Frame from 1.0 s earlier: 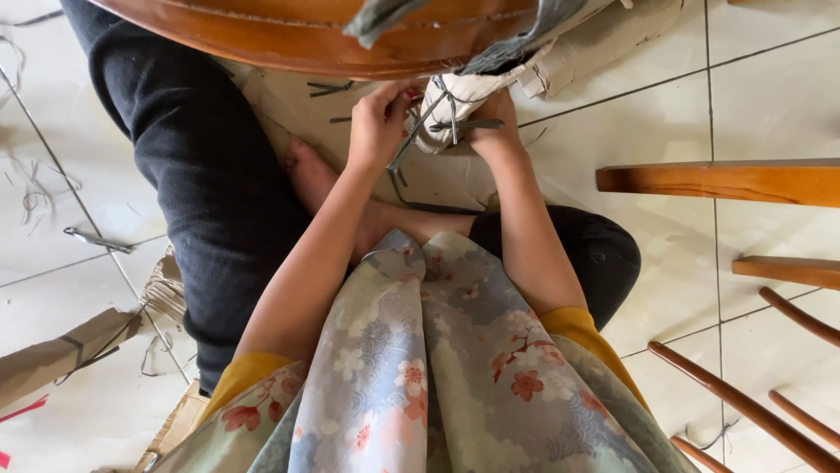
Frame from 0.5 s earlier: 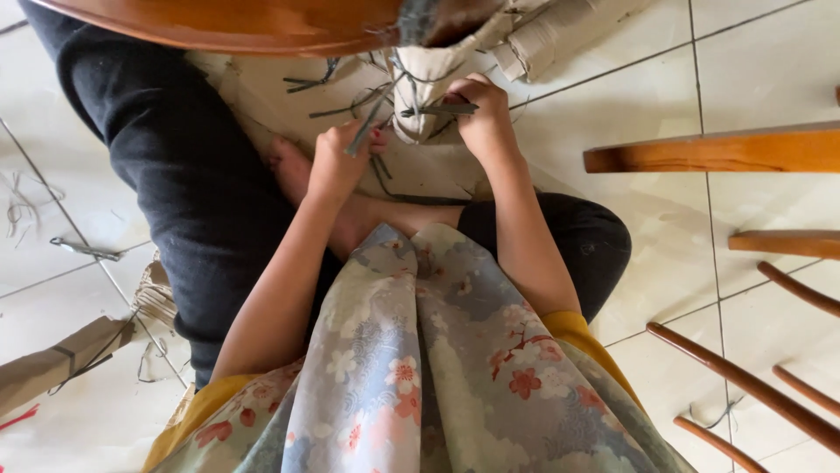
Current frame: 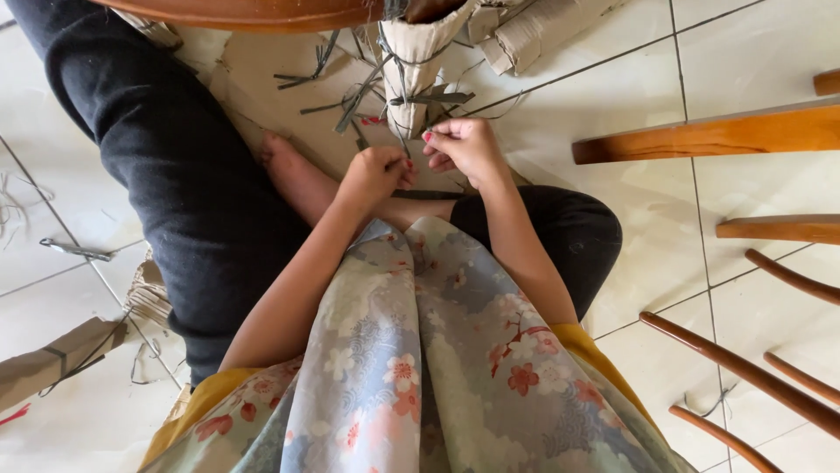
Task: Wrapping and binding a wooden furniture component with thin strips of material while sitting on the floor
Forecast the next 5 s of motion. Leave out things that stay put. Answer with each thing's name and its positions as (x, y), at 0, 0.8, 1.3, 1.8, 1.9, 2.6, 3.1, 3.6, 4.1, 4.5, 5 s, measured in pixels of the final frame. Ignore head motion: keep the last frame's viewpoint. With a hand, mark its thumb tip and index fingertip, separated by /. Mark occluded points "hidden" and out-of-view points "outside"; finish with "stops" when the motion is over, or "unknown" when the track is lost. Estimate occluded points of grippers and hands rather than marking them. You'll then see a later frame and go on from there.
thin dark gray binding strip: (409, 145) (421, 146) (427, 144) (419, 140) (418, 138) (419, 140) (422, 135) (422, 131) (424, 126) (422, 130) (427, 132)
left hand: (408, 170)/(413, 168) (417, 146)/(419, 139) (422, 140)/(423, 140) (423, 147)/(420, 148) (423, 150)/(423, 151) (418, 155)/(423, 157) (399, 141)/(404, 139) (393, 131)/(396, 131) (407, 128)/(391, 124) (391, 122)/(397, 125) (411, 132)/(407, 133)
right hand: (430, 138)/(429, 136) (429, 169)/(422, 169) (431, 154)/(436, 146) (425, 142)/(428, 138) (421, 138)/(426, 138) (426, 140)/(431, 156) (438, 133)/(441, 145) (438, 121)/(445, 126) (440, 123)/(449, 128) stops

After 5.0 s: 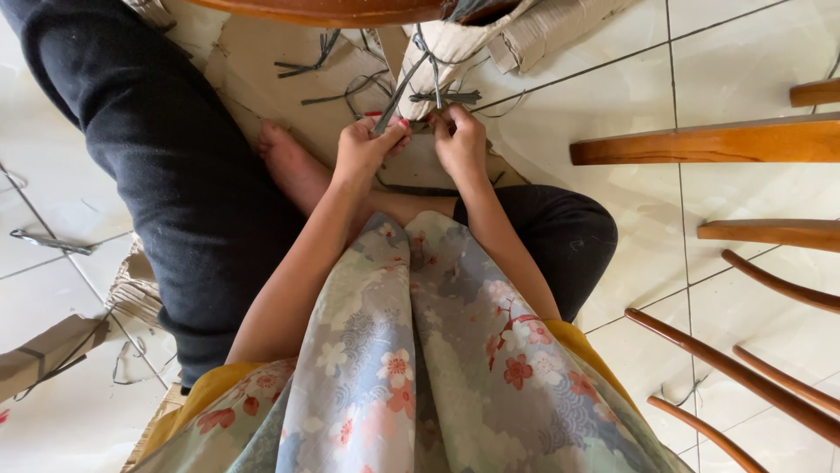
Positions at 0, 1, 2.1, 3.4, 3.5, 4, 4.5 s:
left hand: (403, 124)/(398, 125) (409, 128)/(405, 131) (413, 130)/(406, 131) (417, 139)/(403, 134) (415, 137)/(402, 133) (416, 138)/(406, 132) (413, 132)/(408, 134)
right hand: (431, 119)/(441, 126) (434, 120)/(442, 127) (427, 141)/(431, 147) (422, 145)/(429, 154) (423, 147)/(428, 155) (414, 153)/(418, 160) (419, 140)/(418, 132)

